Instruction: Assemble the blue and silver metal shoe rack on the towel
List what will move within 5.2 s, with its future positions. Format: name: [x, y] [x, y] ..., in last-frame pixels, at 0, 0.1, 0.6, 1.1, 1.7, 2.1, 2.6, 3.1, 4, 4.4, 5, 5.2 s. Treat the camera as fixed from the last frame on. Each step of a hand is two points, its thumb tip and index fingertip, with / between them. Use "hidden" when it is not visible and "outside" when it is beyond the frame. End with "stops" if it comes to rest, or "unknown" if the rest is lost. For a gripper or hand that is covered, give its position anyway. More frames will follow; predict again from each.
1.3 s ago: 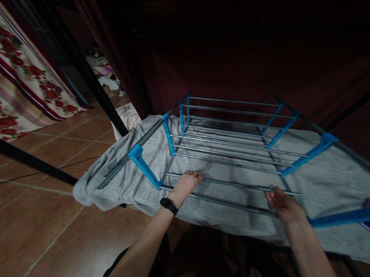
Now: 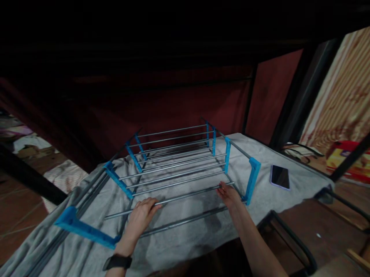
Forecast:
silver metal rod: [176, 199] [176, 198] [173, 196] [169, 197] [175, 194] [180, 192] [179, 194] [182, 198] [180, 201] [181, 201] [179, 200] [178, 200]
left hand: [161, 206]/[159, 207] [159, 205]/[158, 206] [154, 204]/[156, 205] [146, 206]/[151, 203] [134, 210]/[138, 209] [138, 205]/[141, 204] [159, 202]/[161, 202] [172, 205]/[172, 204] stops
right hand: [222, 184]/[225, 185] [222, 185]/[224, 185] [220, 182]/[223, 182] [217, 181]/[220, 181] [222, 179]/[225, 177] [224, 179]/[225, 176] [223, 180]/[224, 177] [223, 181]/[224, 179] stops

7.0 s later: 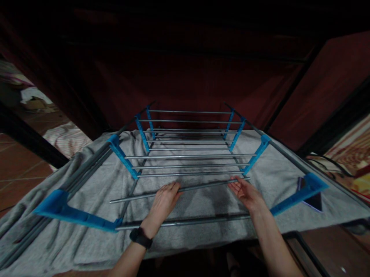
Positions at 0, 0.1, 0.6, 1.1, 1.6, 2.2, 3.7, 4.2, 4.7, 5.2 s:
silver metal rod: [183, 189] [186, 187] [192, 182] [194, 183] [197, 185] [197, 186] [179, 177] [179, 176] [179, 176] [179, 173]
left hand: [181, 192]/[180, 191] [180, 192]/[180, 190] [175, 188]/[175, 187] [175, 188]/[176, 187] [173, 190]/[177, 191] [174, 192]/[177, 192] [150, 175]/[153, 169] [143, 172]/[137, 161] [133, 166]/[109, 158] [130, 164]/[98, 158]
right hand: [237, 179]/[238, 178] [239, 178]/[239, 177] [246, 175]/[247, 172] [241, 178]/[241, 175] [242, 180]/[242, 176] [242, 180]/[242, 176] [236, 186]/[235, 181] [240, 186]/[239, 181] [243, 187]/[242, 180] [245, 184]/[245, 180]

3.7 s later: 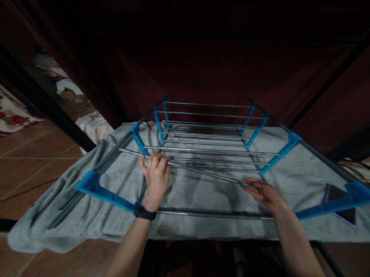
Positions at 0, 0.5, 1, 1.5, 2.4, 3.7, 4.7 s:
silver metal rod: [193, 169] [194, 169] [194, 168] [195, 165] [186, 161] [159, 149] [165, 147]
left hand: [166, 165]/[170, 160] [161, 161]/[156, 150] [153, 155]/[131, 145] [151, 153]/[123, 144] [174, 156]/[164, 145] [197, 168]/[187, 155] [197, 169]/[188, 157]
right hand: [252, 184]/[251, 179] [257, 185]/[256, 179] [259, 186]/[259, 179] [262, 184]/[262, 180] [250, 181]/[249, 179] [225, 182]/[222, 182] [221, 195]/[220, 197]

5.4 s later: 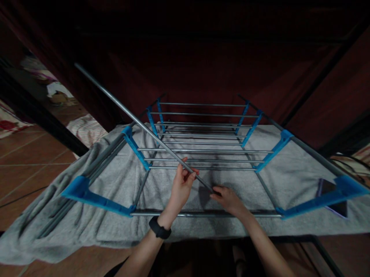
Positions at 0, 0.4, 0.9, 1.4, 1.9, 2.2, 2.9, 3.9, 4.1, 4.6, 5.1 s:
silver metal rod: [156, 138] [157, 126] [164, 110] [216, 114] [218, 150] [211, 160] [206, 169] [209, 177] stops
left hand: [195, 173]/[188, 159] [200, 178]/[191, 161] [190, 173]/[185, 155] [178, 171]/[183, 159] [164, 180]/[178, 164] [163, 182]/[177, 168] [164, 182]/[178, 171] [174, 182]/[184, 177] [176, 182]/[183, 179] [176, 183]/[183, 181] [176, 183]/[184, 177]
right hand: [211, 195]/[214, 199] [210, 197]/[211, 200] [215, 191]/[211, 187] [227, 180]/[224, 177] [236, 173]/[233, 171] [241, 170]/[238, 167] [251, 168]/[251, 166] [253, 172]/[255, 172] stops

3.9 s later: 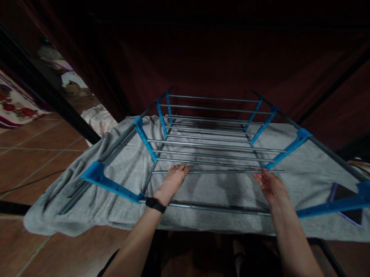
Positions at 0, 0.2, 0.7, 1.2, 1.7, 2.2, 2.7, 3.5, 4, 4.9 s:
silver metal rod: [216, 172] [216, 172] [216, 172] [215, 172] [214, 173] [212, 171] [211, 171] [211, 170] [203, 169] [213, 158]
left hand: [181, 174]/[190, 170] [183, 175]/[190, 173] [183, 175]/[189, 174] [183, 175]/[191, 171] [185, 175]/[193, 171] [187, 175]/[196, 171] [187, 174]/[196, 169] [188, 173]/[195, 168] [192, 171]/[194, 167] [193, 164]/[194, 160]
right hand: [262, 170]/[264, 171] [262, 171]/[264, 171] [261, 173]/[263, 171] [261, 172]/[264, 173] [262, 173]/[264, 173] [261, 174]/[263, 173] [262, 173]/[264, 173] [262, 173]/[263, 172] [261, 172]/[263, 171] [275, 151]/[275, 153]

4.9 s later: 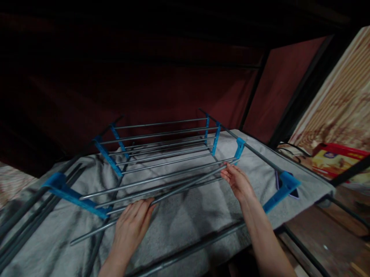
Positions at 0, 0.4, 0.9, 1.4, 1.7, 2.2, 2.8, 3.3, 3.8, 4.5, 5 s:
silver metal rod: [175, 192] [179, 183] [181, 180] [177, 180] [174, 177] [177, 177] [179, 178] [182, 176] [183, 177] [177, 180] [172, 181]
left hand: [153, 209]/[154, 202] [156, 204]/[156, 196] [158, 201]/[158, 193] [155, 197]/[157, 188] [153, 193]/[155, 183] [150, 196]/[159, 185] [153, 197]/[160, 186] [154, 195]/[161, 184] [154, 198]/[162, 185] [153, 197]/[159, 186] [154, 195]/[157, 185]
right hand: [227, 165]/[228, 166] [228, 158]/[227, 158] [228, 158]/[229, 156] [240, 159]/[246, 150] [237, 158]/[245, 147] [236, 161]/[243, 150] [235, 165]/[240, 157] [225, 166]/[227, 160] [225, 165]/[225, 160] [224, 162]/[224, 158] [223, 161]/[225, 158]

